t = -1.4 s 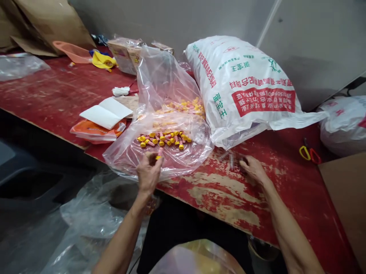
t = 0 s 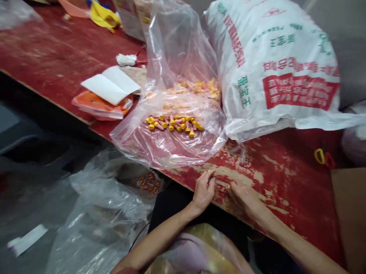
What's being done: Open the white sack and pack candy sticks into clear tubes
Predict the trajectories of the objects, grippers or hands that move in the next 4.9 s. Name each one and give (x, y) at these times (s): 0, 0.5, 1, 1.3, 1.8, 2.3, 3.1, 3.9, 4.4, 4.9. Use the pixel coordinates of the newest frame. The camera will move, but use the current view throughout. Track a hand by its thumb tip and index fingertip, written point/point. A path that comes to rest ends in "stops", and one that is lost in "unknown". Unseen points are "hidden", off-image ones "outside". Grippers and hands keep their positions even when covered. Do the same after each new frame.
pink candy stick with yellow cap: (229, 186) (199, 193) (142, 186) hidden hidden hidden hidden hidden hidden hidden
clear plastic tube: (217, 193) (204, 196) (143, 185) hidden hidden hidden hidden hidden hidden hidden
pink candy stick with yellow cap: hidden hidden hidden hidden (224, 164) (225, 172) (239, 192) (208, 184) (133, 192) hidden
clear plastic tube: hidden hidden hidden (250, 162) (248, 168) (252, 176) hidden (212, 183) (135, 190) hidden
left hand: (214, 179)/(219, 172) (194, 189)/(195, 187) (148, 183)/(150, 180) (195, 138)/(193, 136) (221, 166)/(221, 164) (225, 174)/(222, 170) (226, 185)/(232, 179) (207, 189)/(210, 180) (137, 189)/(138, 185) (196, 131)/(192, 129)
right hand: (233, 192)/(232, 195) (218, 194)/(211, 182) (244, 156)/(245, 154) (244, 161)/(246, 159) (249, 170)/(248, 164) (251, 183)/(251, 168) (238, 192)/(236, 191) (288, 165)/(282, 163) unknown

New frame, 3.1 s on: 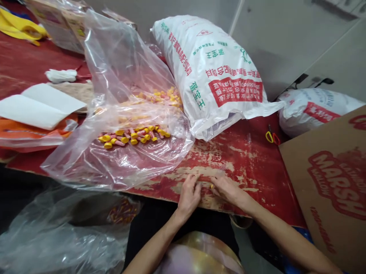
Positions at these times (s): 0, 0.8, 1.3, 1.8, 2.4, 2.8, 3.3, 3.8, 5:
pink candy stick with yellow cap: (213, 186) (179, 189) (90, 232) hidden hidden hidden hidden hidden hidden
clear plastic tube: hidden (183, 186) (92, 230) hidden hidden hidden hidden hidden hidden
pink candy stick with yellow cap: hidden hidden hidden hidden (196, 172) (204, 187) (241, 187) (216, 199) hidden
clear plastic tube: hidden hidden hidden (255, 158) (212, 171) (209, 188) (214, 193) (219, 198) hidden
left hand: (198, 183)/(203, 176) (180, 193)/(182, 184) (95, 227)/(97, 221) (160, 139)/(155, 138) (192, 171)/(192, 168) (199, 186)/(200, 189) (196, 184)/(202, 182) (207, 199)/(210, 190) (148, 143)/(151, 143)
right hand: (212, 186)/(210, 186) (244, 149)/(240, 149) unknown

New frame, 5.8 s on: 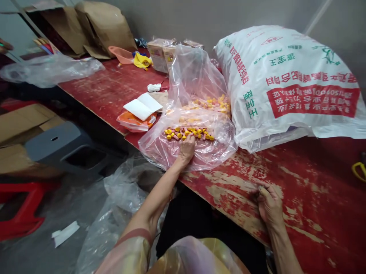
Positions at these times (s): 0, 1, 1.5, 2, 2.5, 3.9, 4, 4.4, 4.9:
pink candy stick with yellow cap: hidden (254, 200) (254, 199) (189, 184) hidden hidden hidden hidden hidden
clear plastic tube: (260, 187) (260, 204) (226, 194) (194, 184) hidden hidden hidden hidden hidden
pink candy stick with yellow cap: hidden hidden hidden hidden hidden (243, 188) (243, 191) (248, 196) (254, 199)
clear plastic tube: hidden hidden hidden hidden hidden (252, 192) (252, 196) (255, 200) hidden
left hand: (191, 141)/(194, 142) (236, 194)/(239, 195) (232, 180)/(238, 179) (188, 184)/(187, 182) (172, 162)/(173, 162) (239, 189)/(242, 185) (239, 193)/(243, 186) (241, 199)/(249, 192) (206, 184)/(211, 181)
right hand: (259, 187)/(258, 183) (255, 203)/(253, 204) (257, 202)/(254, 204) (264, 162)/(263, 157) unknown

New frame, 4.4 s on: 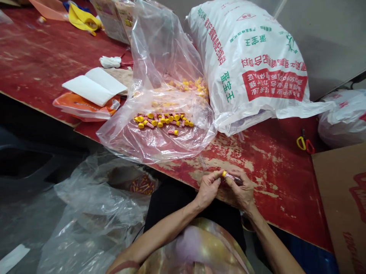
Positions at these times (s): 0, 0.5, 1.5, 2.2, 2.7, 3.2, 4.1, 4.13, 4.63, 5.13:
pink candy stick with yellow cap: (227, 175) (232, 177) (228, 178) (132, 193) hidden hidden hidden hidden hidden hidden
clear plastic tube: (233, 178) hidden hidden (134, 191) hidden hidden hidden hidden hidden hidden
pink candy stick with yellow cap: (173, 132) (173, 132) (173, 132) (173, 132) (184, 141) (199, 153) (229, 176) (228, 178) (223, 177) (142, 189)
clear plastic tube: hidden hidden hidden hidden hidden (216, 164) (233, 178) (232, 180) (228, 178) (145, 187)
left hand: (222, 179)/(228, 171) (188, 171)/(193, 168) (191, 177)/(194, 170) (136, 193)/(136, 189) (172, 138)/(176, 137) (198, 152)/(197, 147) (220, 178)/(224, 176) (219, 177)/(222, 174) (213, 172)/(217, 164) (143, 188)/(142, 188)
right hand: (227, 177)/(227, 175) (232, 178)/(236, 183) (230, 180)/(233, 183) (208, 162)/(211, 155) (198, 164)/(198, 158) (217, 164)/(218, 159) (228, 178)/(228, 180) (229, 178)/(229, 181) (223, 175)/(223, 179) (240, 137)/(242, 135)

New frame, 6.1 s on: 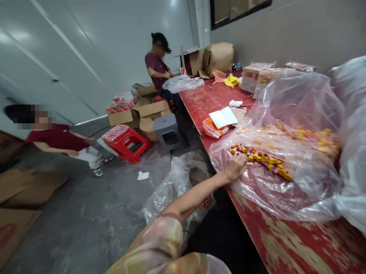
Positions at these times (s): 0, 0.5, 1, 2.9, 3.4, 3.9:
pink candy stick with yellow cap: hidden (302, 234) outside outside (201, 193) hidden
clear plastic tube: hidden (331, 266) outside outside (204, 192) hidden
left hand: (249, 168)/(247, 165) (302, 235)/(300, 227) (319, 272)/(328, 266) outside (205, 193)/(205, 191) (238, 159)/(243, 158)

